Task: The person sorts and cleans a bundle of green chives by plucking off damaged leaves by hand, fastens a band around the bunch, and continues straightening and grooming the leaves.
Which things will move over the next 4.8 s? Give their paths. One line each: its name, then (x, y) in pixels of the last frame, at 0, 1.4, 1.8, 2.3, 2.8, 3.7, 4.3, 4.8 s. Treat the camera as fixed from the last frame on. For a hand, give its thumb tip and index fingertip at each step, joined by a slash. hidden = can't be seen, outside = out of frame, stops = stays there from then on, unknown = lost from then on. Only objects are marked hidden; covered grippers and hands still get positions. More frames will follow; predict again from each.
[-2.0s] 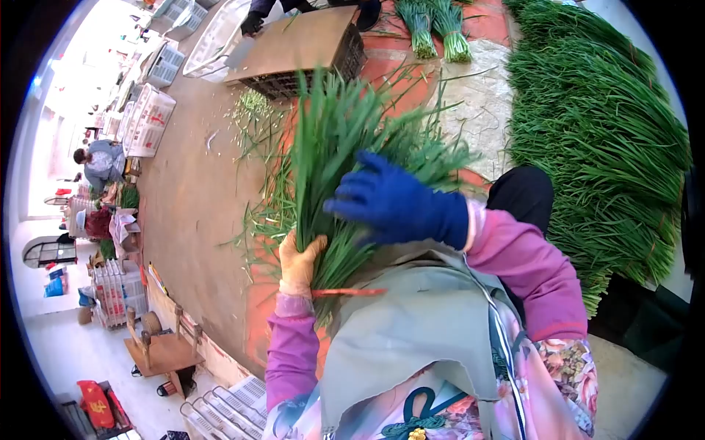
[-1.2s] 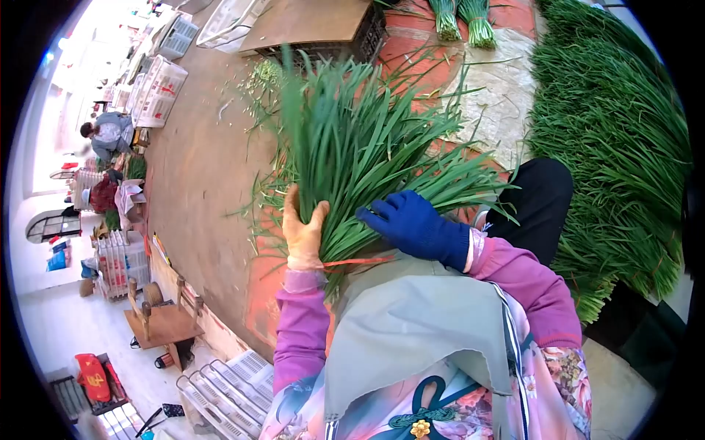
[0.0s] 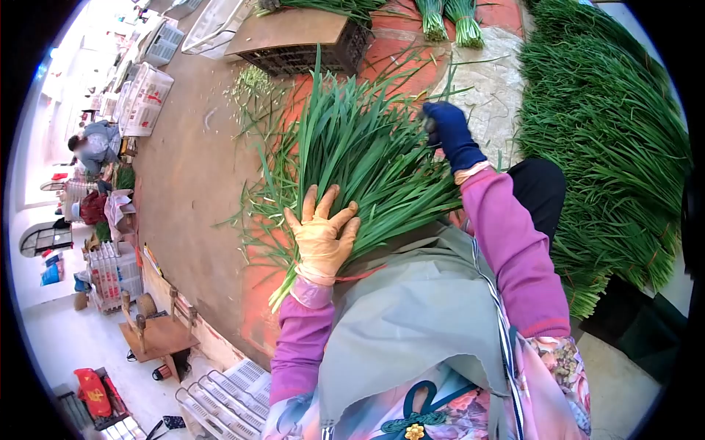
bunch of green chives tied with a red band: (358, 176) (347, 171) (326, 165) (336, 174) (335, 177) (321, 185) (329, 178) (337, 177)
left hand: (355, 223)/(356, 209) (336, 241)/(283, 198) (302, 207)/(295, 184) (305, 197)/(306, 189) (301, 203)/(271, 182) (309, 217)/(308, 211) (313, 217)/(308, 210) (325, 218)/(313, 207)
right hand: (421, 111)/(419, 112) (493, 120)/(487, 108) (437, 172)/(431, 164) (341, 219)/(319, 210) (351, 230)/(332, 219) (360, 237)/(334, 213) (360, 237)/(336, 218) (369, 176)/(364, 146)

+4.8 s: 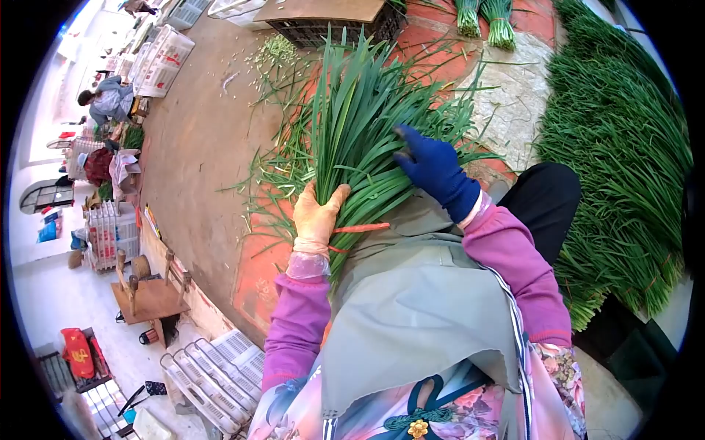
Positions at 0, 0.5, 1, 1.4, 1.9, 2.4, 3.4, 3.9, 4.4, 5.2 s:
bunch of green chives tied with a red band: (363, 148) (376, 146) (377, 151) (368, 154) (372, 147) (378, 151) (372, 155) (373, 148) (355, 150) (357, 154)
single yellowed chive leaf: hidden hidden hidden hidden hidden (401, 158) (450, 236) hidden hidden hidden
left hand: (345, 188)/(333, 177) (355, 188)/(327, 174) (355, 188)/(327, 174) (353, 186)/(326, 175) (365, 181)/(333, 166) (370, 187)/(333, 169) (348, 196)/(305, 155) (341, 170)/(340, 158) (321, 180)/(319, 167) (315, 193)/(316, 179)
right hand: (397, 152)/(397, 121) (402, 198)/(403, 200) (378, 261)/(390, 256) (392, 234)/(403, 227) (340, 324)/(339, 320) (378, 129)/(385, 141) (427, 268)/(427, 256) (369, 188)/(340, 156) (371, 216)/(352, 189) (377, 213)/(369, 182)

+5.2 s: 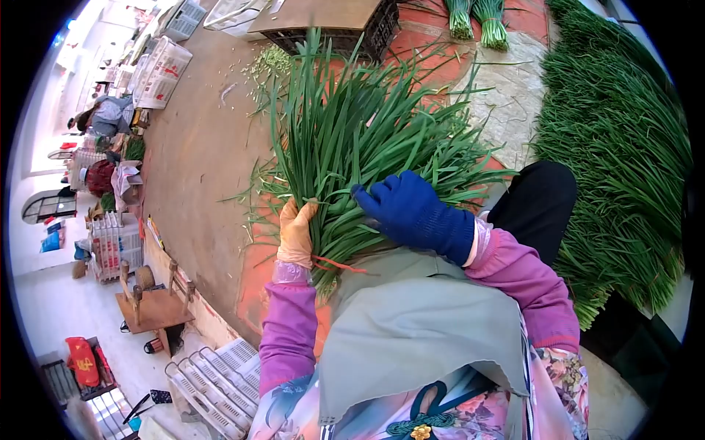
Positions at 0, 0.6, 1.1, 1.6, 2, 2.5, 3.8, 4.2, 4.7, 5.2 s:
bunch of green chives tied with a red band: (350, 163) (353, 166) (352, 163) (362, 169) (368, 155) (367, 166) (343, 175) (335, 176) (339, 176) (344, 178)
left hand: (310, 203)/(311, 189) (319, 201)/(320, 186) (317, 198)/(319, 183) (332, 200)/(326, 180) (349, 200)/(330, 165) (341, 250)/(299, 193) (302, 180)/(303, 177) (291, 184)/(301, 179) (307, 200)/(311, 187) (315, 202)/(318, 188)
right hand: (371, 221)/(362, 191) (375, 134)/(379, 108) (369, 134)/(372, 118) (462, 86)/(459, 79) (342, 190)/(344, 177) (519, 113)/(508, 106) (372, 215)/(355, 203) (384, 230)/(366, 212) (387, 245)/(366, 210) (373, 161)/(364, 148)

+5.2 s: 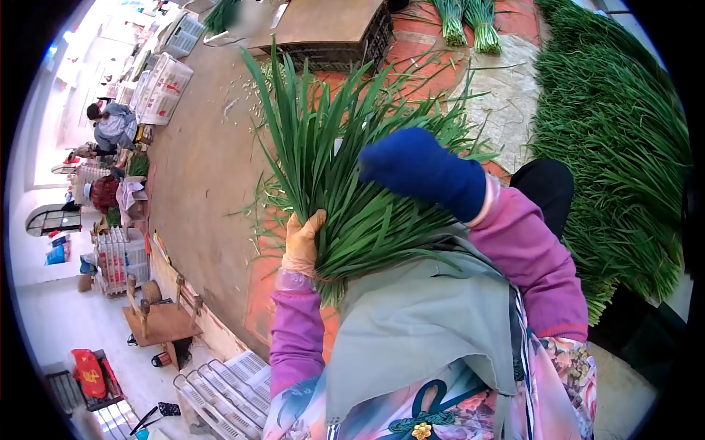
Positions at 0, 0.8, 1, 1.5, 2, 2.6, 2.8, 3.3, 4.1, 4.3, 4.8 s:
bunch of green chives tied with a red band: (347, 187) (348, 192) (348, 192) (349, 185) (349, 188) (354, 191) (355, 189) (349, 188) (337, 207) stops
left hand: (320, 211)/(322, 197) (321, 211)/(323, 200) (321, 209)/(323, 198) (309, 213)/(312, 202) (319, 207)/(320, 196) (325, 213)/(323, 204) (328, 213)/(326, 204) (319, 214)/(317, 204) (290, 224)/(297, 214) stops
right hand: (374, 169)/(365, 157) (412, 109)/(397, 115) (388, 184)/(370, 154) (403, 246)/(384, 230) (454, 163)/(455, 145) (454, 169)/(442, 152) (437, 177)/(398, 167) (437, 164)/(425, 161) (519, 125)/(500, 119) (508, 123)/(498, 111) (448, 141)/(434, 134)

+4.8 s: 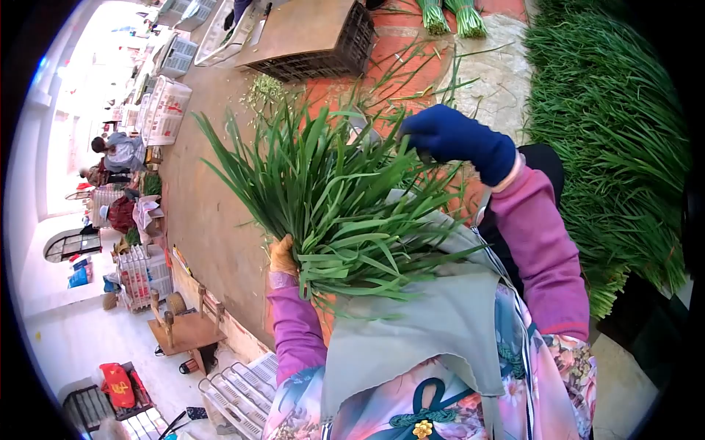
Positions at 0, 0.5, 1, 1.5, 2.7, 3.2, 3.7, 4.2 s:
bunch of green chives tied with a red band: (331, 214) (338, 215) (342, 219) (347, 213) (359, 211) (358, 213) (338, 197) (340, 202)
left hand: (283, 235)/(295, 227) (299, 233)/(299, 215) (307, 231)/(305, 211) (312, 232)/(315, 215) (322, 231)/(325, 217) (325, 230)/(325, 215) (299, 227)/(294, 192) (331, 268)/(291, 215)
right hand: (408, 149)/(394, 142) (492, 42)/(474, 66) (373, 193)/(354, 190) (357, 91)/(347, 98) (349, 75)/(343, 93) (328, 122)/(322, 119) (365, 247)/(324, 232) (377, 230)/(358, 210)

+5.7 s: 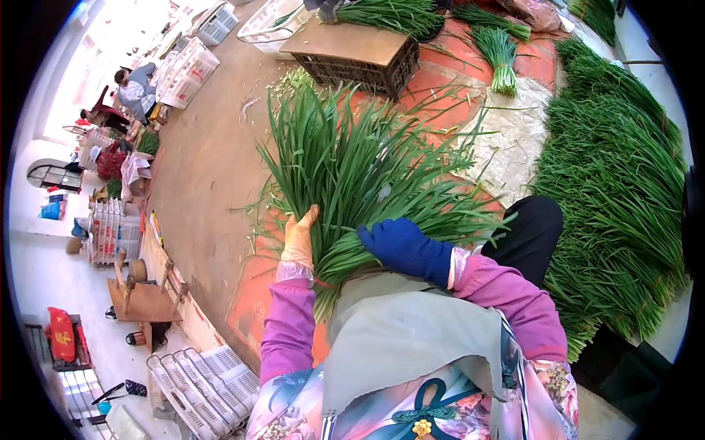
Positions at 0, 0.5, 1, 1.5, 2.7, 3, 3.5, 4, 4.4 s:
bunch of green chives tied with a red band: (347, 198) (347, 198) (349, 200) (352, 193) (358, 197) (361, 193) (367, 191) (374, 197) (371, 191)
left hand: (314, 206)/(314, 203) (324, 209)/(323, 202) (328, 213)/(327, 203) (332, 208)/(331, 201) (342, 206)/(338, 198) (347, 208)/(342, 198) (347, 208)/(342, 198) (358, 211)/(352, 198) (354, 207)/(349, 196)
right hand: (378, 244)/(362, 230) (359, 170)/(363, 157) (374, 173)/(378, 184) (439, 148)/(424, 158) (383, 189)/(380, 178) (365, 216)/(369, 197) (444, 141)/(425, 149) (363, 168)/(364, 156) (375, 214)/(372, 193)

